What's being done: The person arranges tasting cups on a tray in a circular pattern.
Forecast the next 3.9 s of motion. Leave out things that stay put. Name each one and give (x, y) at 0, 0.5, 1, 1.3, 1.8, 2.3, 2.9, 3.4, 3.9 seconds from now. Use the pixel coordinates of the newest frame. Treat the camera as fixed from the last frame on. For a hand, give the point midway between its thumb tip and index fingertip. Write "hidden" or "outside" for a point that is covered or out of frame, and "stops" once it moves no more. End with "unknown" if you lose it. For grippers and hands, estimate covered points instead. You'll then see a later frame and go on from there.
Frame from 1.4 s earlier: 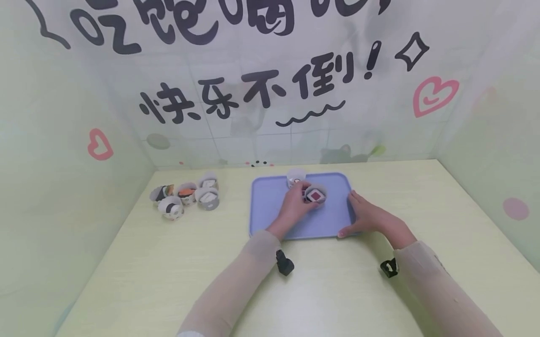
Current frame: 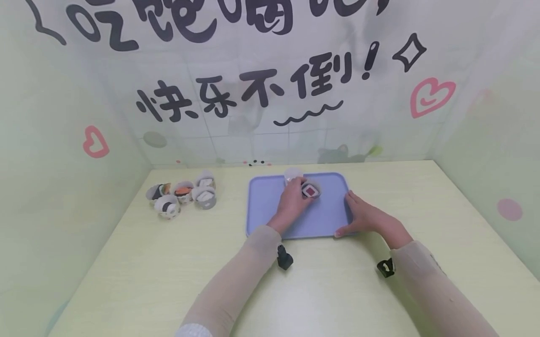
left hand: (302, 189) (298, 187) (298, 181) (296, 180) (292, 179) (289, 177) (286, 177) (282, 179) (275, 181)

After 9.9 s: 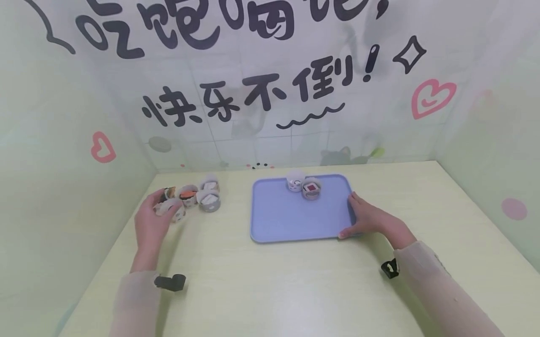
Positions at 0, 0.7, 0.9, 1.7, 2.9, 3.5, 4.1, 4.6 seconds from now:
small cup with black-banded white sushi: (175, 211) (173, 210) (172, 210) (173, 210) (178, 213) (186, 211) (191, 206) (198, 201)
left hand: (164, 195) (158, 207) (160, 208) (163, 209) (169, 210) (176, 210) (181, 206) (190, 200)

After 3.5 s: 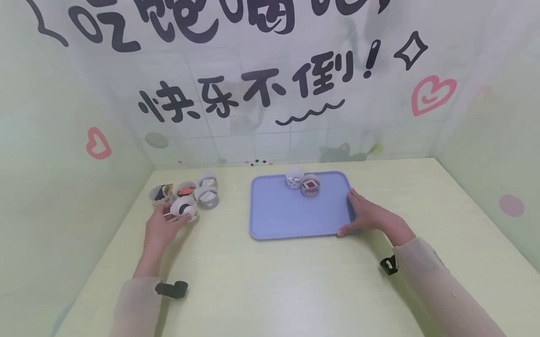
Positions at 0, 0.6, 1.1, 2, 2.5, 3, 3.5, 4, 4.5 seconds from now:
small cup with black-banded white sushi: (184, 209) (190, 204) (196, 198) (229, 195) (247, 195) (262, 196) (277, 195) (289, 197) (297, 200)
left hand: (174, 208) (179, 204) (188, 198) (219, 195) (237, 195) (253, 195) (268, 195) (280, 196) (288, 199)

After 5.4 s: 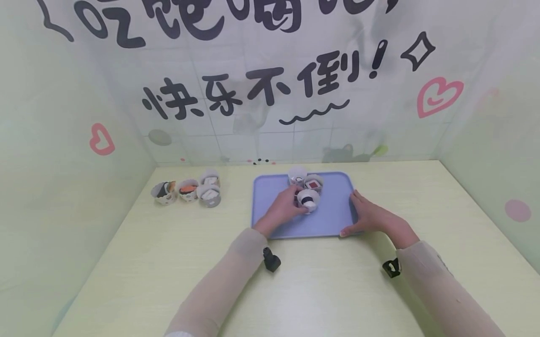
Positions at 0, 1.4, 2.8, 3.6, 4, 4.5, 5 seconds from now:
small cup with black-banded white sushi: (308, 201) (318, 198) stops
left hand: (299, 201) (308, 199) (305, 197) (290, 192) (276, 190) (260, 190) (242, 189)

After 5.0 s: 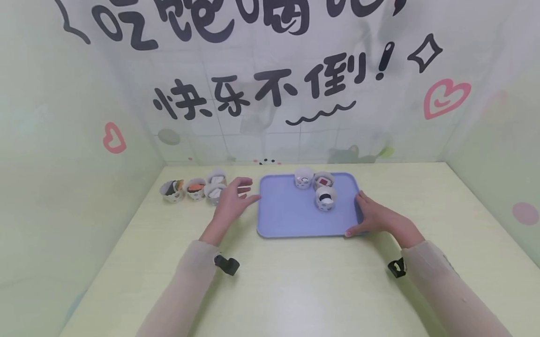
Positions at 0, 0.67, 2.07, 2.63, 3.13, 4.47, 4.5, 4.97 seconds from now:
small gray cup with white sushi piece: (213, 195) (213, 195) (213, 195) (216, 194) (216, 194) (222, 195) (222, 195) (228, 193)
left hand: (249, 188) (229, 187) (203, 193) (205, 195) (207, 193) (211, 192) (211, 192) (217, 191)

